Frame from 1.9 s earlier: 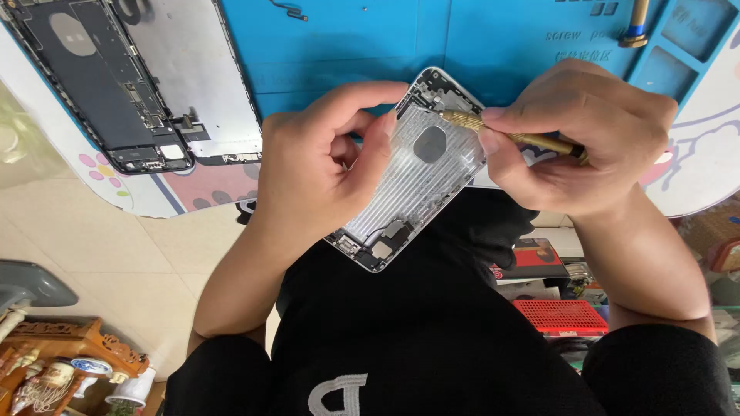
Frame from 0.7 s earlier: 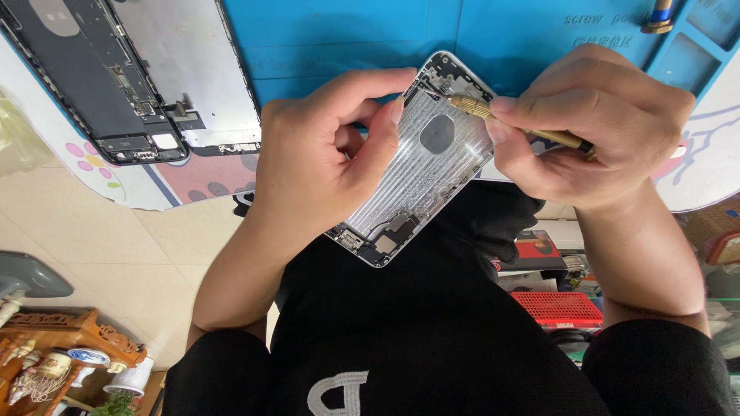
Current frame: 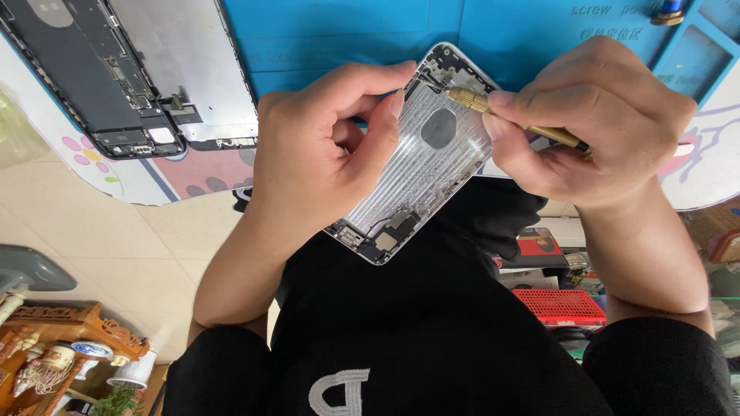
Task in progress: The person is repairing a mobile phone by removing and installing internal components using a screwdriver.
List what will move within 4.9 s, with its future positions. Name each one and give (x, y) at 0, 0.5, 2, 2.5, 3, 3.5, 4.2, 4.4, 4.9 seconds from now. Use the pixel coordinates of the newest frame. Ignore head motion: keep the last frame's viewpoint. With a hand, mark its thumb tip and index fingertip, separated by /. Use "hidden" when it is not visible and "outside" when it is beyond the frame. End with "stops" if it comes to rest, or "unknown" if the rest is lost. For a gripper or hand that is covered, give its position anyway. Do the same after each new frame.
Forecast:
silver phone back housing: (414, 156) (403, 162) (393, 169) (394, 164) stops
gold screwdriver with black band: (520, 119) (485, 120) (468, 145) (665, 51) (638, 75) (602, 115) (650, 76) (639, 70) (637, 66)
left hand: (397, 98)/(399, 77) (387, 97)/(388, 75) (376, 102)/(383, 80) (382, 100)/(389, 80) (387, 94)/(397, 74) (388, 98)/(399, 73) (392, 91)/(402, 70) stops
right hand: (496, 108)/(513, 96) (464, 135)/(468, 101) (465, 143)/(482, 150) (607, 67)/(621, 50) (601, 47)/(597, 58) (558, 89)/(537, 51) (593, 52)/(593, 53) (585, 48)/(582, 56) (583, 45)/(581, 54)

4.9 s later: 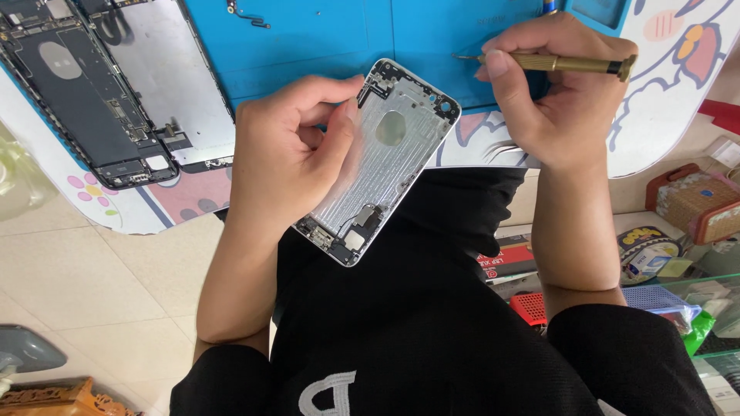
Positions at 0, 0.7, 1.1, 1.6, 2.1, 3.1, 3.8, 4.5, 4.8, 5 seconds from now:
gold screwdriver with black band: (548, 62) (552, 61) (526, 110) (554, 94) (542, 83) (554, 71) (537, 63) (528, 77) stops
right hand: (503, 51)/(505, 59) (510, 55)/(508, 56) (483, 83)/(470, 67) (522, 71)/(516, 63) (527, 57)/(508, 70) (535, 54)/(506, 60) (498, 61)/(497, 47) (507, 66)/(503, 58) stops

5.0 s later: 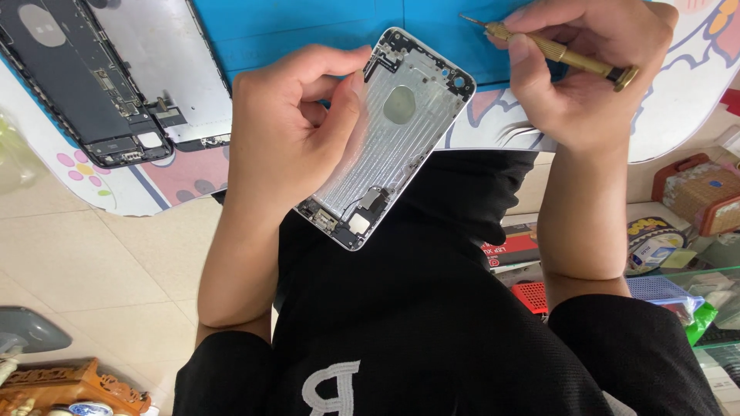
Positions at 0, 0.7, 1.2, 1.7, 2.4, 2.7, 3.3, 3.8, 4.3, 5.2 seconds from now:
silver phone back housing: (376, 141) (375, 139) (374, 138) (389, 122) (385, 151) (368, 166) (359, 174) (354, 184) (352, 189) (353, 191)
gold screwdriver with black band: (552, 50) (553, 47) (556, 77) (444, 97) (526, 96) (553, 43) (506, 58) (503, 70) (490, 90) (480, 98)
left hand: (359, 76)/(366, 56) (357, 75)/(365, 57) (356, 76)/(363, 58) (359, 73)/(357, 54) (372, 83)/(388, 66) (367, 99)/(387, 82) (358, 107)/(383, 95) (369, 120)/(389, 115) (371, 127)/(389, 123) (368, 133)/(385, 126)
right hand: (528, 38)/(526, 32) (531, 38)/(527, 28) (526, 80)/(534, 50) (443, 92)/(459, 92) (499, 105)/(516, 79) (533, 53)/(523, 64) (434, 93)/(442, 65) (442, 97)/(447, 73) (424, 117)/(421, 99) (425, 121)/(413, 103)

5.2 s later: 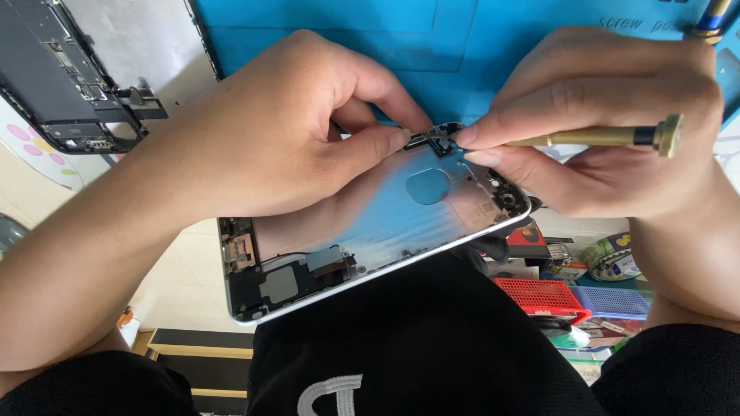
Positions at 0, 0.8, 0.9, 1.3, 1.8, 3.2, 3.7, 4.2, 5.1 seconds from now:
silver phone back housing: (370, 217) (372, 215) (372, 215) (371, 217) (372, 215) (378, 203) (378, 211) (389, 202) (471, 318)
gold screwdriver with black band: (561, 138) (526, 216) (526, 219) (487, 215) (480, 216) (453, 155) (449, 179) (474, 168) (701, 256)
left hand: (401, 149)/(422, 141) (395, 147)/(419, 141) (398, 146)/(419, 140) (397, 148)/(421, 144) (398, 147)/(420, 140) (410, 149)/(417, 134) (408, 149)/(416, 136) (412, 127)/(434, 120) (470, 218)/(501, 201)
right hand: (477, 148)/(468, 124) (488, 215)/(464, 172) (501, 220)/(468, 174) (470, 204)/(434, 233) (458, 218)/(415, 266) (497, 219)/(521, 199) (498, 227)/(476, 186) (507, 210)/(511, 207) (584, 413)/(698, 181)

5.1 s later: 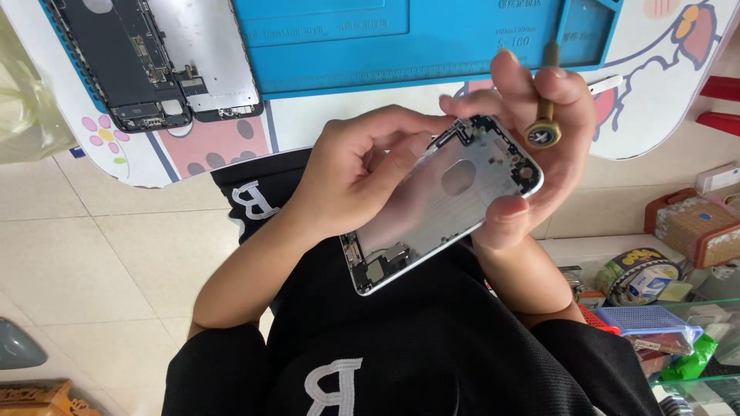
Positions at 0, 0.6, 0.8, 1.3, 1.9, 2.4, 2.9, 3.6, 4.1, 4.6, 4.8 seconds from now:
silver phone back housing: (432, 208) (433, 248) (447, 218) (418, 106) (405, 54) (399, 48) (393, 44) stops
gold screwdriver with black band: (547, 95) (575, 129) (586, 109) (640, 58) outside outside outside outside outside outside outside
left hand: (419, 142)/(438, 127) (410, 184)/(439, 175) (417, 259)/(443, 145) (395, 172)/(377, 53) (405, 124)/(371, 3) (397, 110)/(397, 42) (384, 5)/outside outside outside outside outside
right hand: (507, 212)/(548, 73) (536, 254)/(577, 138) (501, 218)/(583, 121) (577, 95)/(613, 67) outside outside outside outside stops

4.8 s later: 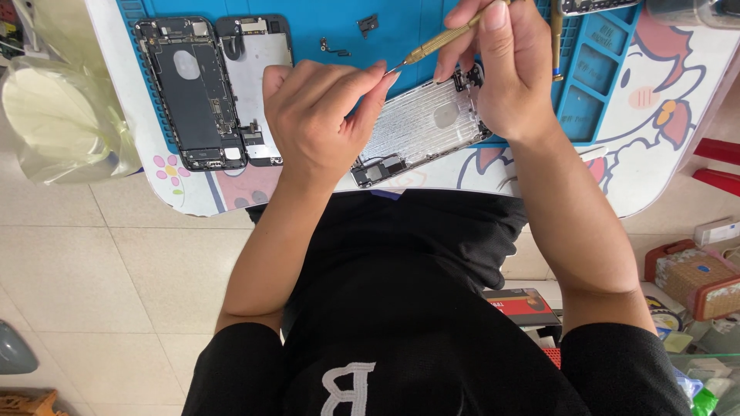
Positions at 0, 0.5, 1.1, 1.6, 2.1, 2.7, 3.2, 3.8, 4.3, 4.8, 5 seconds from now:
silver phone back housing: (415, 129) (415, 129) (424, 124) (441, 143) (453, 187) (459, 210) (442, 246) (419, 256) (440, 270) (431, 229) (421, 173)
gold screwdriver with black band: (454, 34) (462, 34) (552, 41) (548, 166) (562, 222) (529, 257) (500, 275) (453, 284) (462, 298) (547, 222) (590, 134)
left hand: (397, 76)/(379, 71) (398, 88)/(379, 50) (417, 169)/(415, 74) (435, 201)/(434, 92) (434, 256)/(452, 148) (420, 195)/(445, 177) (390, 192)/(472, 183) (355, 215)/(430, 178) (367, 234)/(456, 214) (389, 197)/(438, 178) (403, 142)/(428, 126)
right hand: (504, 12)/(462, 29) (517, 6)/(471, 29) (534, 26)/(512, 36) (553, 185)/(549, 158) (569, 232)/(572, 210) (540, 266)/(552, 248) (521, 277)/(542, 265) (450, 299)/(482, 277) (464, 294)/(489, 293) (575, 244)/(571, 224) (615, 149)/(608, 148)

